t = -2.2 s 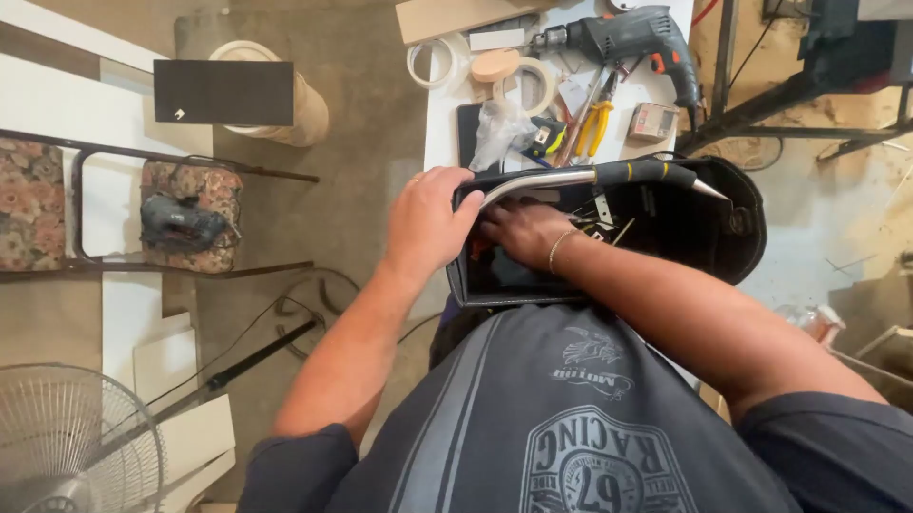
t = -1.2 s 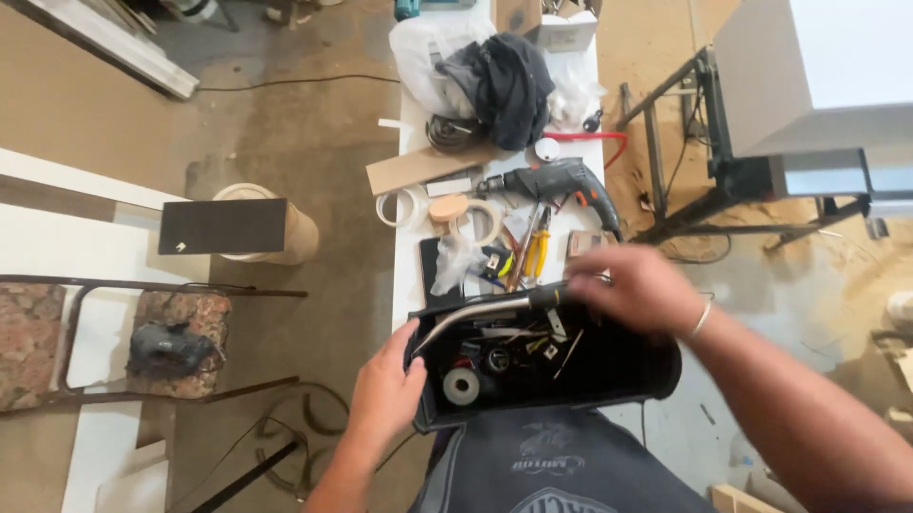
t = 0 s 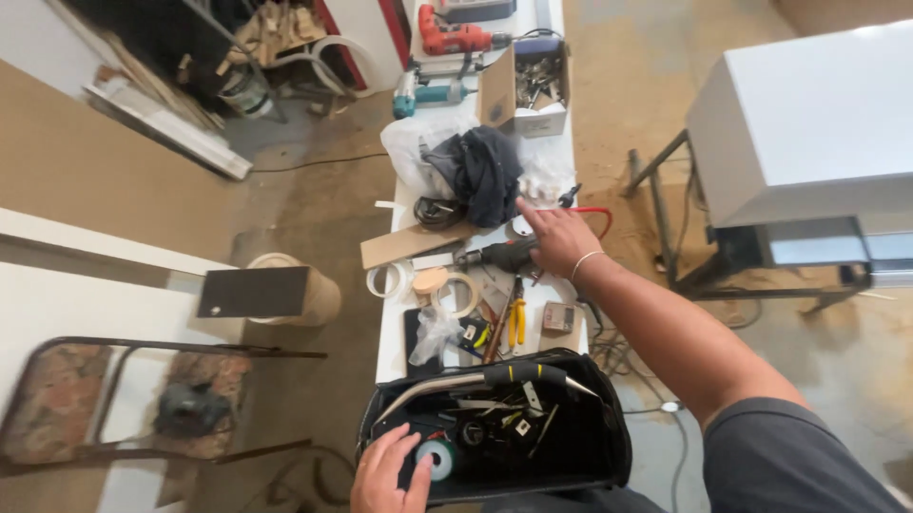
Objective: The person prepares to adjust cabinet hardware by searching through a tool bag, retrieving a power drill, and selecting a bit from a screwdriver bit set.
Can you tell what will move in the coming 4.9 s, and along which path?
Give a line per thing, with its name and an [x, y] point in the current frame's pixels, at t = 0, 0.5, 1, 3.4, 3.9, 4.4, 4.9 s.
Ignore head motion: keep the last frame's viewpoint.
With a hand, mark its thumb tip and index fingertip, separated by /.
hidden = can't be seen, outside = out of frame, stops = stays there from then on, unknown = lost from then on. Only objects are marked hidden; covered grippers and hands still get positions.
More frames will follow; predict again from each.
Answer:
red corded power drill: [451, 36] hidden hidden outside outside outside outside
left hand: [427, 452]/[421, 435] [485, 454]/[476, 436] [594, 454]/[588, 448] unknown
right hand: [539, 251]/[518, 200] [595, 157]/[620, 100] [664, 160]/[671, 100] outside outside outside outside

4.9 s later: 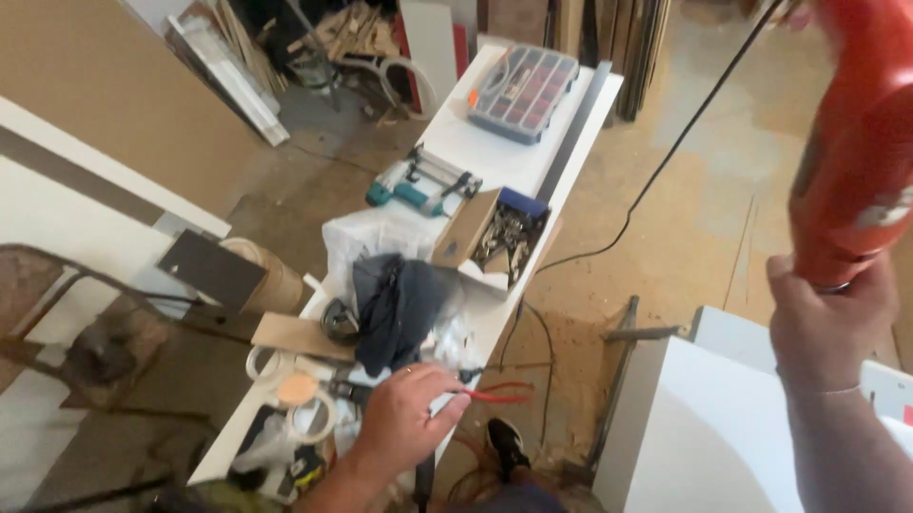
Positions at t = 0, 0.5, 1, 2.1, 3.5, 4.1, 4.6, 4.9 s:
red corded power drill: [856, 143] [876, 283] outside outside outside outside outside outside
left hand: [466, 394]/[463, 392] outside outside outside outside outside outside outside
right hand: [784, 261]/[815, 269] [704, 379]/[717, 388] outside [394, 453]/[402, 453] outside outside outside outside

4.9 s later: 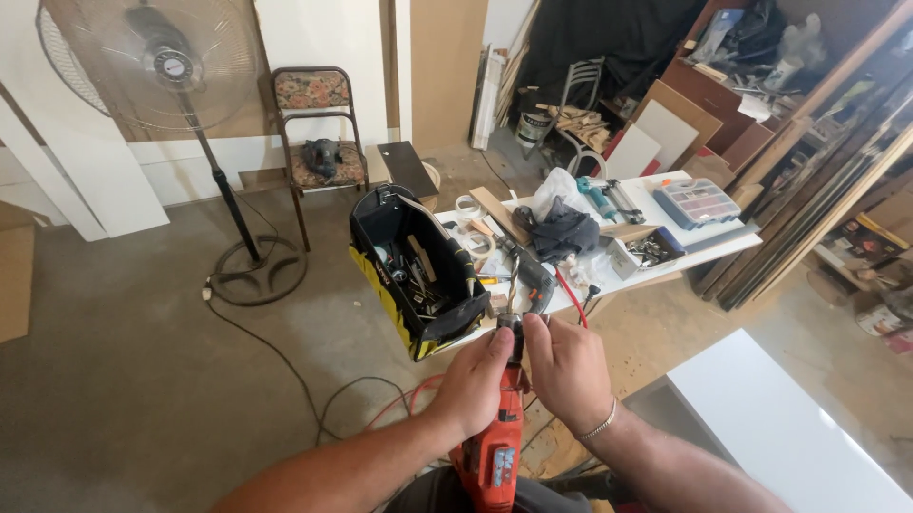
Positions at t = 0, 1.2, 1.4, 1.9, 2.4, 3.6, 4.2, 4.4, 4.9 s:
red corded power drill: [495, 439] [501, 431] [495, 427] [517, 438] [511, 424] [479, 422] [423, 394] [416, 400] [288, 484]
metal twist drill bit: [512, 288] [526, 295] [518, 290] [554, 317] [547, 308] [615, 265] hidden hidden hidden
small metal chuck key: [524, 326] [542, 335] [534, 331] [559, 361] hidden [659, 227] hidden hidden hidden
left hand: [506, 328]/[524, 361] [509, 342]/[531, 381] [508, 335]/[524, 389] [545, 364]/[537, 382] [525, 347]/[530, 379] [506, 354]/[501, 352] [412, 340]/[416, 355] [402, 358]/[395, 365] [211, 467]/[233, 441]
right hand: [533, 317]/[554, 362] [555, 355]/[545, 340] [535, 345]/[541, 337] [565, 340]/[576, 390] [544, 366]/[551, 327] [632, 223]/[621, 242] [525, 294]/[534, 302] [526, 297]/[526, 298] [410, 365]/[417, 387]

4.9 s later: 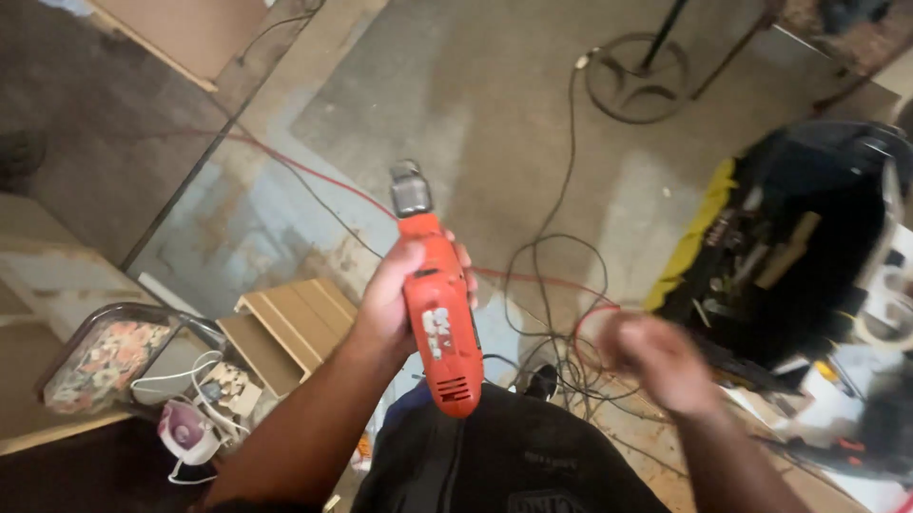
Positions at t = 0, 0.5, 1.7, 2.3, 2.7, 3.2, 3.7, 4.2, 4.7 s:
red corded power drill: [441, 316] [234, 221] [399, 363] [339, 242] [343, 324] [361, 303] [379, 340] [352, 308] [349, 244]
left hand: [419, 249]/[449, 243] [236, 187]/[242, 170] [420, 291]/[447, 320] [290, 187]/[354, 194] [310, 263]/[401, 281] [372, 246]/[427, 293] [374, 301]/[439, 330] [331, 274]/[376, 293] [312, 187]/[393, 201]
right hand: [626, 327]/[608, 346] [533, 384]/[537, 404] [527, 218]/[524, 259] [456, 405]/[448, 384] [476, 303]/[465, 299] [455, 367]/[478, 389] [412, 247]/[408, 254] [459, 394]/[459, 384] [420, 367]/[418, 346]

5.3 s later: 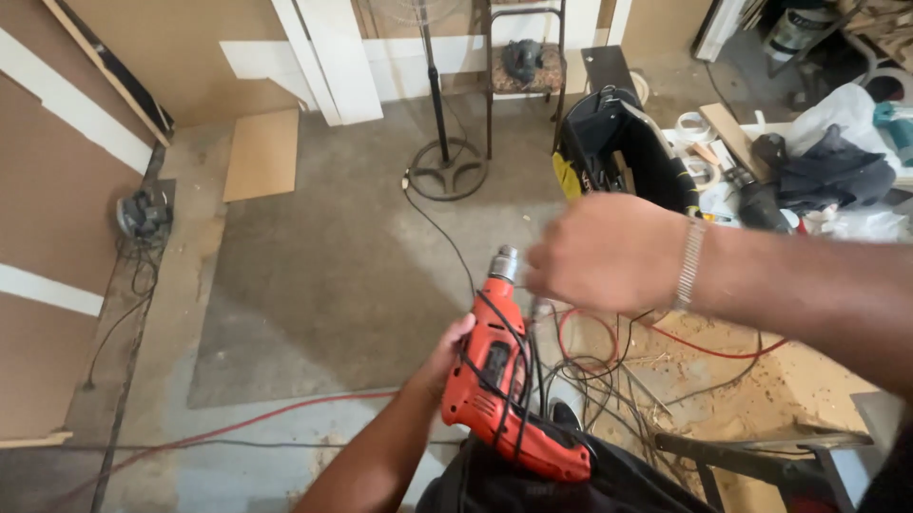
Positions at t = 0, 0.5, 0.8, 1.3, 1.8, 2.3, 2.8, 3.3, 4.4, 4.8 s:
red corded power drill: [491, 370] [506, 388] [473, 381] [524, 344] [594, 233] [660, 94] [649, 126] [654, 121] [644, 123] [644, 123]
metal twist drill bit: hidden [469, 255] [514, 262] [586, 274] [693, 247] [754, 196] hidden hidden hidden [731, 158]
teal and white tape spool: hidden hidden hidden hidden [586, 158] [586, 158] [586, 158] hidden [611, 137] [603, 143]
black and yellow tool bag: [622, 154] [622, 154] [622, 154] [622, 154] [622, 154] [622, 154] [633, 185] [658, 174] [651, 178] [657, 163]
left hand: [467, 311]/[527, 323] [487, 369]/[555, 338] [463, 388]/[484, 372] [521, 310]/[540, 286] [606, 194]/[599, 183] [677, 81]/[669, 58] [662, 115]/[669, 103] [667, 111]/[677, 98] [631, 132]/[592, 129] [603, 165]/[578, 174]
right hand: [559, 279]/[569, 284] [480, 292]/[479, 298] [472, 306]/[480, 313] [565, 281]/[563, 304] [675, 251]/[660, 268] [732, 192]/[730, 211] [677, 187]/[693, 198] [708, 169]/[725, 183] [718, 177]/[736, 188] [738, 146]/[714, 137]

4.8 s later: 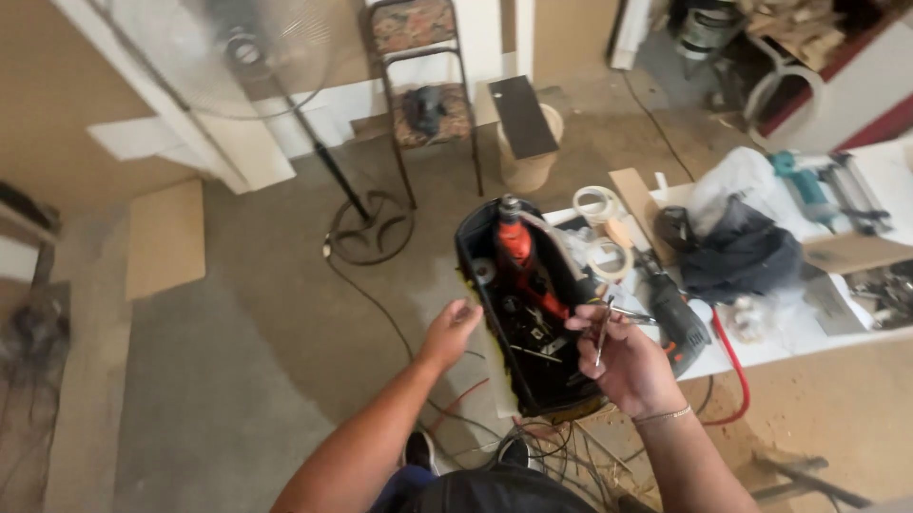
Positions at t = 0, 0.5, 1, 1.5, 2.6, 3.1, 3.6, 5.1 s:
metal twist drill bit: [601, 339] [325, 406] outside outside hidden outside outside outside
left hand: [482, 305]/[465, 302] [319, 423]/[315, 403] outside outside outside unknown
right hand: [606, 327]/[581, 308] [354, 362]/[302, 386] outside outside unknown

